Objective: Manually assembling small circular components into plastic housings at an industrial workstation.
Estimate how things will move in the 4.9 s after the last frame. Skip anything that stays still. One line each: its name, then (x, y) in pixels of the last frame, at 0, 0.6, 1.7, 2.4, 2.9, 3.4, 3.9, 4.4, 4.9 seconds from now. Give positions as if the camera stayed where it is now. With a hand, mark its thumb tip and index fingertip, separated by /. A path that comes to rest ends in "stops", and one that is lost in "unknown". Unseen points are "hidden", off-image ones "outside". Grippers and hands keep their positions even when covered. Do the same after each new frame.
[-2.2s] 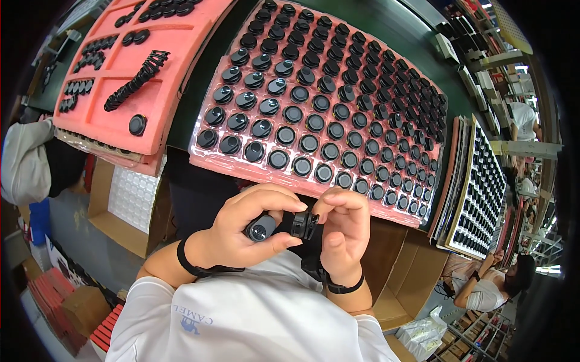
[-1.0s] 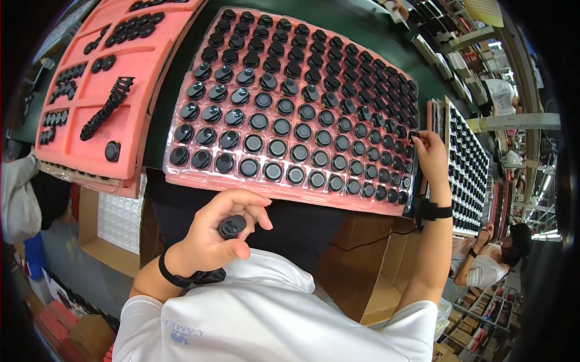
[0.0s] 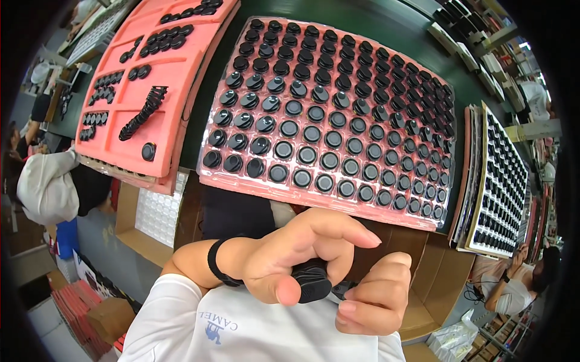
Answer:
stack of black oval caps: (311, 281) (254, 344) (267, 277) (238, 225) (197, 189) (230, 213) (237, 202) (234, 216) (223, 205)
round black housing: (294, 108) (294, 108) (294, 108) (294, 108) (297, 109) (267, 199) (279, 203) (275, 206) (268, 206)
black oval cap: hidden hidden (279, 260) (307, 180) (305, 108) (277, 195) (314, 202) (291, 208) (309, 203)
left hand: (264, 309)/(371, 228) outside/(320, 309) (287, 278)/(300, 269) (262, 247)/(252, 247) (221, 201)/(221, 194) (270, 217)/(268, 179) (277, 224)/(282, 186) (281, 226)/(276, 189) (267, 228)/(267, 184)
right hand: (329, 300)/(335, 303) outside/(283, 346) (283, 266)/(282, 255) (303, 195)/(306, 181) (300, 113)/(303, 100) (273, 201)/(275, 182) (336, 188)/(301, 185) (312, 215)/(308, 187) (329, 192)/(298, 185)

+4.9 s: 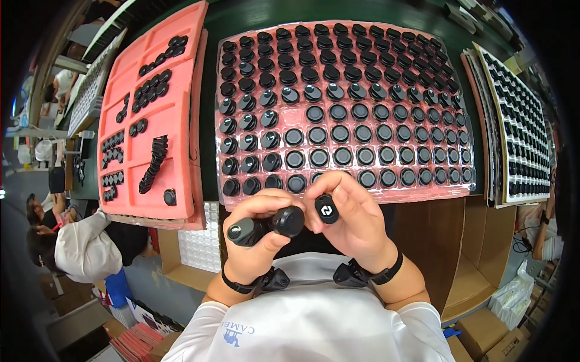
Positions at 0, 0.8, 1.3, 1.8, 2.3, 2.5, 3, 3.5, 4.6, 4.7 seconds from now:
stack of black oval caps: (246, 232) (242, 235) (235, 260) (251, 251) (273, 256) (288, 258) (284, 259) (276, 265) (244, 231) (244, 230)
round black housing: (288, 221) (286, 235) (285, 268) (292, 232) (308, 236) (313, 232) (314, 235) (309, 240) (278, 216) (279, 209)
black oval cap: (326, 209) (333, 239) (324, 281) (319, 231) (317, 232) (321, 226) (321, 229) (318, 233) (287, 212) (289, 204)
left hand: (291, 242)/(283, 200) (270, 259)/(288, 212) (266, 293)/(296, 247) (301, 249)/(286, 215) (312, 248)/(299, 218) (315, 241)/(304, 216) (316, 249)/(307, 221) (314, 252)/(303, 224) (278, 234)/(274, 205) (276, 231)/(274, 205)
right hand: (343, 193)/(311, 194) (354, 234)/(322, 217) (323, 301)/(306, 255) (325, 237)/(319, 205) (325, 231)/(317, 213) (325, 228)/(319, 207) (336, 231)/(329, 210) (319, 233)/(313, 211) (300, 218)/(287, 197) (301, 208)/(289, 186)

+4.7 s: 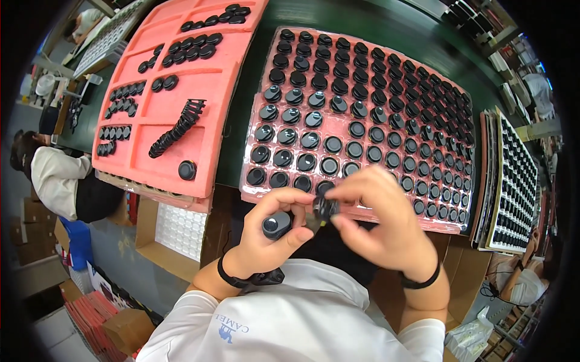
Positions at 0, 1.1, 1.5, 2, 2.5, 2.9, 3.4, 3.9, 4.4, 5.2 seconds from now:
stack of black oval caps: (275, 224) (291, 226) (290, 229) (275, 226) (276, 226) (287, 233) (295, 254) (293, 259) (283, 253) (278, 233)
round black housing: (319, 211) (336, 124) stops
round black housing: (333, 145) (333, 145) (333, 145) (328, 166) (315, 226) (320, 226) (325, 240) (324, 245) (317, 239) (337, 148)
black oval cap: (330, 208) (337, 122) stops
black oval cap: hidden hidden (333, 163) (337, 164) (328, 225) (360, 216) (353, 231) (338, 237) (332, 239) (340, 147)
left hand: (313, 233)/(312, 206) (314, 232)/(318, 226) (314, 236)/(316, 236) (307, 237)/(310, 222) (311, 241)/(316, 208) (319, 244)/(314, 209) (321, 255)/(327, 226) (321, 261)/(326, 230) (315, 255)/(318, 222) (305, 240)/(310, 218)
right hand: (340, 214)/(339, 191) (305, 224)/(291, 207) (340, 178)/(335, 159) (343, 178)/(340, 159) (334, 234)/(333, 213) (375, 213)/(348, 198) (354, 230)/(339, 213) (340, 237)/(331, 216) (344, 244)/(334, 212) (345, 158)/(349, 144)

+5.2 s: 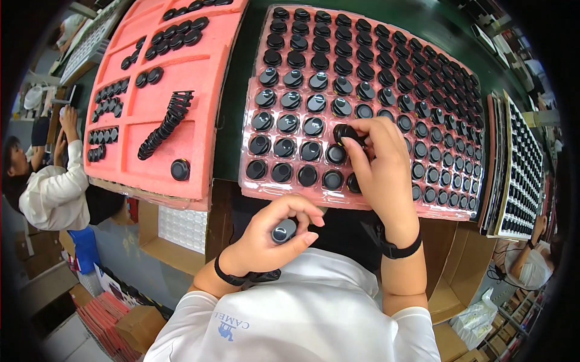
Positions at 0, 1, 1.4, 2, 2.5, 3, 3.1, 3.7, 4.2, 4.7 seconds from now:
stack of black oval caps: (284, 231) (298, 230) (288, 233) (276, 232) (289, 253) (286, 257) (285, 258) (281, 241) (278, 232) (288, 231)
round black housing: (335, 154) (335, 154) (337, 160) (315, 222) (327, 236) (326, 243) (326, 242) (317, 233) (339, 157) (337, 156)
black oval cap: hidden hidden (348, 160) (352, 212) (344, 230) (345, 238) (356, 238) (328, 233) (342, 156) (337, 154)
left hand: (313, 237)/(317, 213) (316, 235)/(326, 216) (312, 239)/(321, 223) (315, 238)/(315, 203) (320, 247)/(325, 215) (320, 252)/(324, 222) (320, 253)/(324, 221) (316, 248)/(314, 208) (307, 239)/(308, 208) (316, 242)/(313, 195)
right hand: (352, 144)/(356, 130) (307, 231)/(300, 211) (342, 172)/(346, 156) (362, 203)/(336, 199) (339, 233)/(336, 212) (350, 236)/(335, 213) (351, 235)/(337, 209) (326, 246)/(333, 220) (344, 169)/(351, 151) (323, 202)/(319, 182)

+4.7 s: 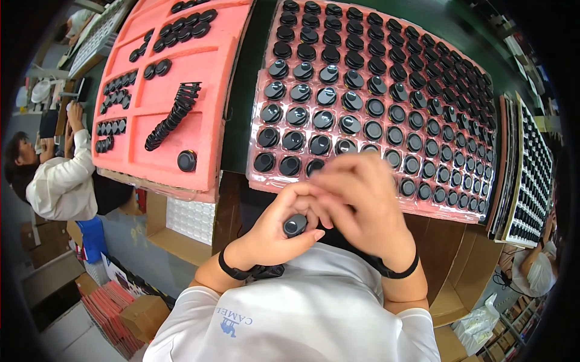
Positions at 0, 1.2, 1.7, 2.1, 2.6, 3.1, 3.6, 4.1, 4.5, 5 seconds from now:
stack of black oval caps: (295, 225) (288, 221) (284, 223) (281, 238) (282, 248) (278, 243) (283, 232) (280, 227) (290, 228) (307, 235)
round black housing: hidden (318, 218) (320, 221) (319, 224) (322, 232) (316, 230) (315, 223) (342, 175) stops
black oval cap: hidden (330, 221) (360, 213) (334, 223) (352, 227) (331, 230) (326, 224) (346, 174) (341, 173) (341, 173)
left hand: (322, 238)/(321, 190) (317, 229)/(322, 204) (316, 239)/(316, 202) (322, 240)/(318, 206) (321, 245)/(322, 216) (321, 251)/(312, 212) (319, 244)/(312, 199) (250, 225)/(302, 199) (255, 217)/(310, 187) (290, 221)/(327, 186)
right hand: (331, 197)/(326, 177) (329, 233)/(331, 214) (374, 212)/(348, 197) (353, 228)/(350, 198) (343, 235)/(345, 196) (334, 242)/(339, 202) (327, 235)/(332, 210) (348, 183)/(352, 165) (335, 203)/(335, 184) (335, 235)/(332, 214)

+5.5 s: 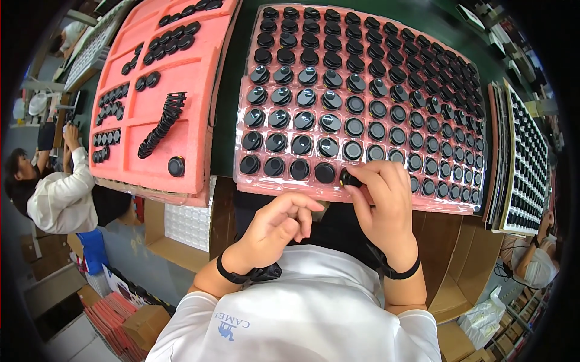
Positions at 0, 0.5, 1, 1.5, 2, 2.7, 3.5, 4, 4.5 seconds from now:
stack of black oval caps: (289, 228) (286, 224) (280, 225) (285, 242) (282, 243) (280, 227) (293, 228) (291, 225) (289, 218)
round black housing: (350, 176) (315, 222) (314, 219) (319, 232) (317, 232) (325, 215) (346, 174) stops
round black housing: (353, 150) (353, 150) (353, 150) (353, 150) (353, 150) (353, 150) (353, 150) (351, 153) (317, 208)
black oval cap: (357, 179) (327, 225) (356, 215) (331, 225) (339, 228) (336, 215) (346, 173) stops
black oval cap: hidden hidden hidden hidden hidden hidden hidden (356, 158) (328, 205)
left hand: (292, 225)/(319, 206) (316, 236)/(320, 203) (319, 237)/(311, 199) (325, 245)/(316, 213) (323, 248)/(315, 214) (311, 248)/(311, 198) (253, 216)/(315, 174) (274, 212)/(316, 183) (321, 224)/(315, 186)
right hand: (357, 189)/(357, 170) (326, 234)/(326, 215) (367, 216)/(344, 196) (332, 232)/(329, 205) (344, 230)/(331, 199) (332, 225)/(338, 200) (321, 223)/(317, 208) (349, 171)/(350, 152) (332, 209)/(335, 189)

